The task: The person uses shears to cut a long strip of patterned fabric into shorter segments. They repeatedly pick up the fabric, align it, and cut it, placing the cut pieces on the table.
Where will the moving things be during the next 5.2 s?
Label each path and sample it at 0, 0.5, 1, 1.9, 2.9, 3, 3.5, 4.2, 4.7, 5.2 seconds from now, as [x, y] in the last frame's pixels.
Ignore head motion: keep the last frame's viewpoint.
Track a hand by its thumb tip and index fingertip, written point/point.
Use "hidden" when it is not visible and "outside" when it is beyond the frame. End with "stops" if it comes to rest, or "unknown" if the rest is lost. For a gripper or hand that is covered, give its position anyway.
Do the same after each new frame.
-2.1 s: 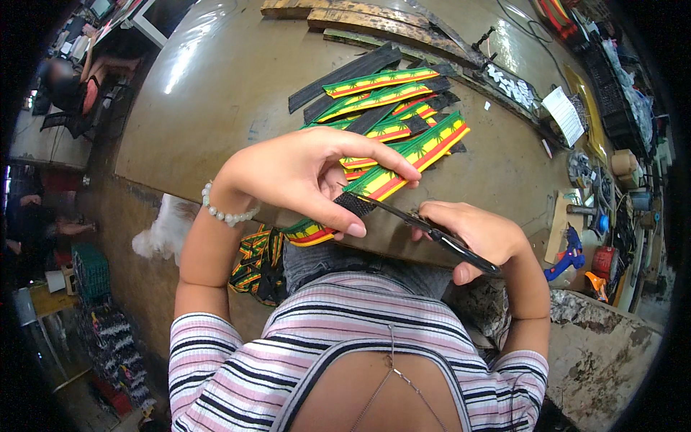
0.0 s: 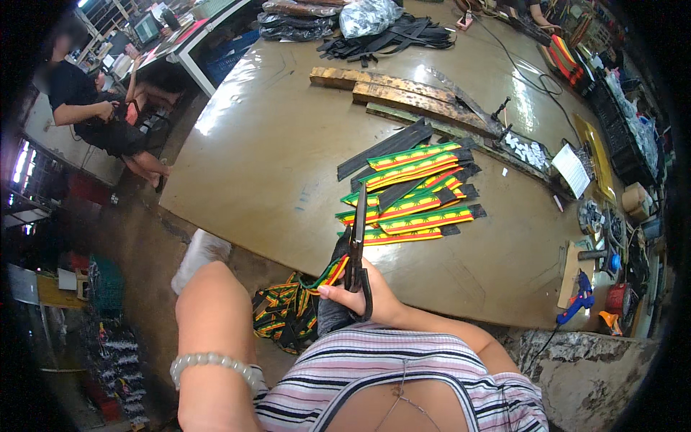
black-handled shears: [356, 257] [357, 238] [507, 251] [464, 282] [472, 262] [470, 263] [453, 244] [480, 267] [471, 261] [470, 258]
long green, yellow and red fabric strip: [333, 272] [308, 298] [378, 305] [405, 235] [418, 242] [419, 243] [393, 250] [402, 212] [402, 224] [412, 231]
right hand: [321, 291]/[331, 271] [305, 313]/[307, 286] [427, 298]/[434, 251] [475, 319]/[455, 289] [472, 291]/[488, 276] [468, 289]/[486, 279] [404, 291]/[414, 266] [500, 301]/[461, 270] [485, 305]/[466, 270] [473, 298]/[480, 273]

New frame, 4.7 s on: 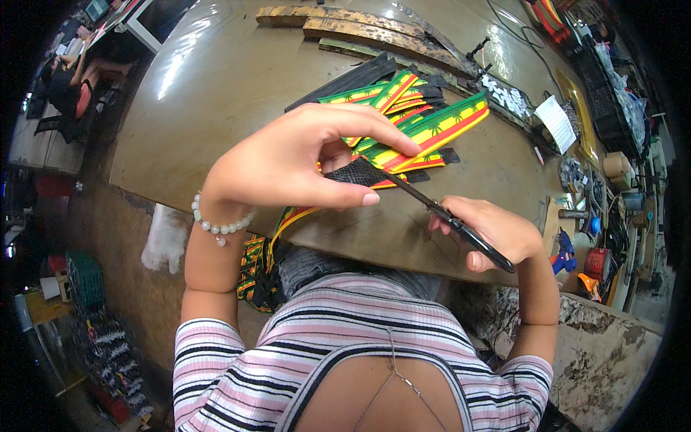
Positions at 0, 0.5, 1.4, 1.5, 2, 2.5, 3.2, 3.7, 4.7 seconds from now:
black-handled shears: [445, 216] [443, 213] [447, 170] [457, 165] [542, 166] [473, 185] [434, 231] [439, 232] [508, 169]
long green, yellow and red fabric strip: [356, 173] [370, 180] [416, 171] [411, 174] [455, 172] [261, 118] [344, 179] [372, 201] [416, 175]
left hand: [371, 199]/[407, 152] [380, 211]/[414, 160] [437, 178]/[430, 150] [440, 174]/[428, 158] [407, 212]/[410, 202] [272, 124]/[281, 82] [348, 196]/[390, 151] [371, 219]/[410, 180] [382, 213]/[382, 201]
right hand: [464, 273]/[439, 225] [448, 263]/[455, 228] [366, 224]/[379, 158] [380, 228]/[386, 158] [491, 156]/[499, 142] [480, 224]/[431, 188] [440, 285]/[425, 234] [441, 284]/[433, 239] [445, 166]/[465, 163]

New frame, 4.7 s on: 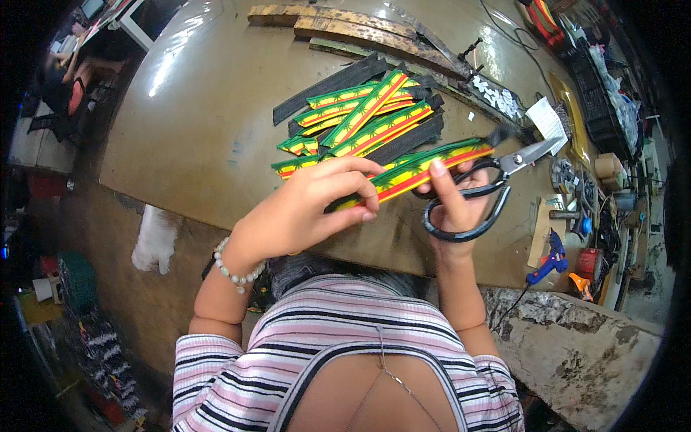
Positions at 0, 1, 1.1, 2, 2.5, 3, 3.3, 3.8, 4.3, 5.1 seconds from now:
black-handled shears: [499, 171] [433, 243] [433, 242] [447, 185] [432, 230] [433, 219] [430, 220] [438, 198] [522, 178] [437, 226]
long green, yellow and red fabric strip: [405, 176] [364, 221] [364, 219] [421, 179] [332, 156] [353, 184] [348, 182] [307, 202] [425, 172] [363, 190]
left hand: [370, 215]/[370, 203] [351, 250]/[410, 200] [349, 247]/[405, 200] [435, 200]/[450, 139] [345, 174]/[370, 129] [365, 216]/[399, 168] [356, 208]/[390, 165] [358, 163]/[365, 130] [369, 203]/[375, 200] [365, 219]/[402, 174]
right hand: [434, 167]/[454, 164] [443, 302]/[431, 249] [440, 300]/[436, 248] [371, 216]/[392, 182] [460, 279]/[406, 224] [467, 293]/[418, 220] [448, 283]/[441, 238] [398, 249]/[408, 229] [485, 171]/[476, 159] [442, 283]/[425, 222]

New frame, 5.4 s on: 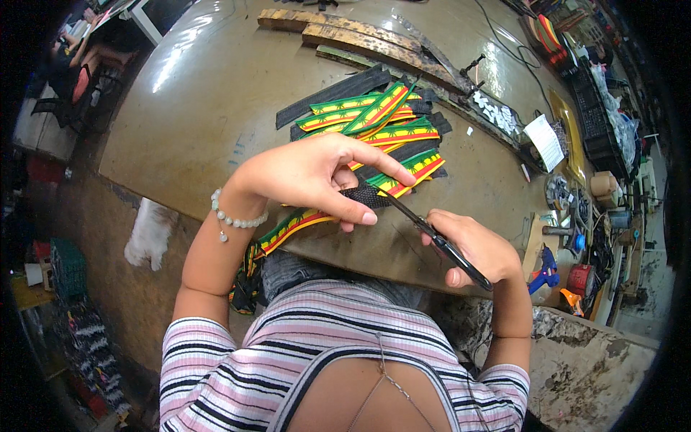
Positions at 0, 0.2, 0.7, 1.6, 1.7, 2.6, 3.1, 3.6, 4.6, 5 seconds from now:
black-handled shears: [434, 235] [436, 233] [429, 227] [428, 232] [429, 231] [411, 189] [403, 192] [489, 196] [425, 251] [421, 247]
long green, yellow and red fabric strip: [365, 197] [363, 195] [361, 196] [353, 203] [355, 203] [352, 206] [351, 213] [406, 207] [359, 213] [357, 210]
left hand: [368, 224]/[401, 184] [370, 220]/[403, 182] [366, 218]/[399, 179] [364, 228]/[406, 186] [364, 227]/[406, 184] [378, 169]/[389, 125] [248, 117]/[247, 68] [365, 226]/[360, 216] [361, 238]/[398, 202] [359, 233]/[398, 194]
right hand: [440, 290]/[432, 238] [434, 286]/[440, 237] [421, 264]/[450, 241] [420, 263]/[454, 247] [419, 265]/[449, 244] [340, 229]/[361, 204] [344, 235]/[357, 214] [433, 203]/[441, 185] [416, 300]/[423, 255] [406, 276]/[436, 270]

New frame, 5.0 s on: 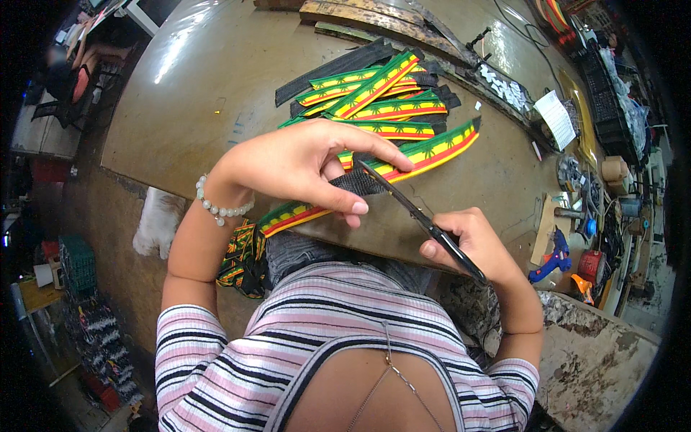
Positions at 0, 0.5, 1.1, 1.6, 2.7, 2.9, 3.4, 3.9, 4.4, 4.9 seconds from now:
black-handled shears: [429, 225] [428, 182] [425, 231] [407, 220] [410, 167] [435, 151] [500, 147] [426, 212] [439, 198] [440, 202]
long green, yellow and red fabric strip: [358, 184] [399, 159] [326, 171] [323, 190] [313, 188] [347, 147] [418, 146] [324, 121] [347, 152] [348, 156]
left hand: [361, 209]/[403, 167] [408, 172]/[434, 115] [331, 183]/[354, 141] [327, 209]/[357, 163] [359, 136]/[359, 83] [375, 151]/[368, 130] [390, 177]/[396, 151] [334, 148]/[368, 95] [355, 185]/[395, 127] [358, 181]/[397, 138]
right hand: [413, 255]/[445, 249] [353, 232]/[372, 193] [422, 279]/[410, 235] [404, 259]/[405, 226] [350, 207]/[374, 190] [360, 177]/[392, 161] [429, 140]/[450, 130] [450, 253]/[406, 217] [454, 251]/[425, 211] [449, 256]/[448, 216]

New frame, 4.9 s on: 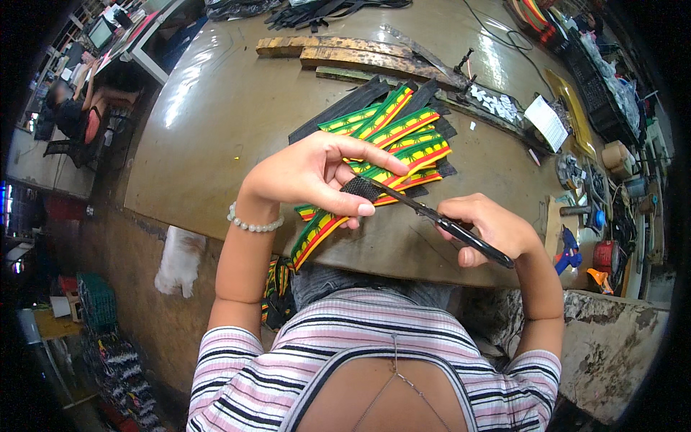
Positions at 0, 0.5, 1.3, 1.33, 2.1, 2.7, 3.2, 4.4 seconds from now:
black-handled shears: [443, 221] [443, 214] [491, 175] [483, 182] [432, 242] [435, 248] [441, 251] [481, 176]
long green, yellow and red fabric strip: [358, 191] [343, 199] [364, 202] [364, 199] [374, 216] [378, 216] [382, 221] [433, 179]
left hand: [369, 212]/[399, 171] [367, 200]/[386, 160] [369, 198]/[385, 170] [366, 199]/[383, 165] [370, 238]/[405, 195] [376, 231]/[411, 192] [376, 236]/[414, 196] [416, 200]/[410, 175]
right hand: [454, 266]/[453, 232] [435, 255]/[450, 239] [505, 189]/[440, 176] [497, 202]/[432, 190] [472, 268]/[437, 265] [458, 282]/[444, 267] [479, 269]/[459, 281] [410, 193]/[416, 171]

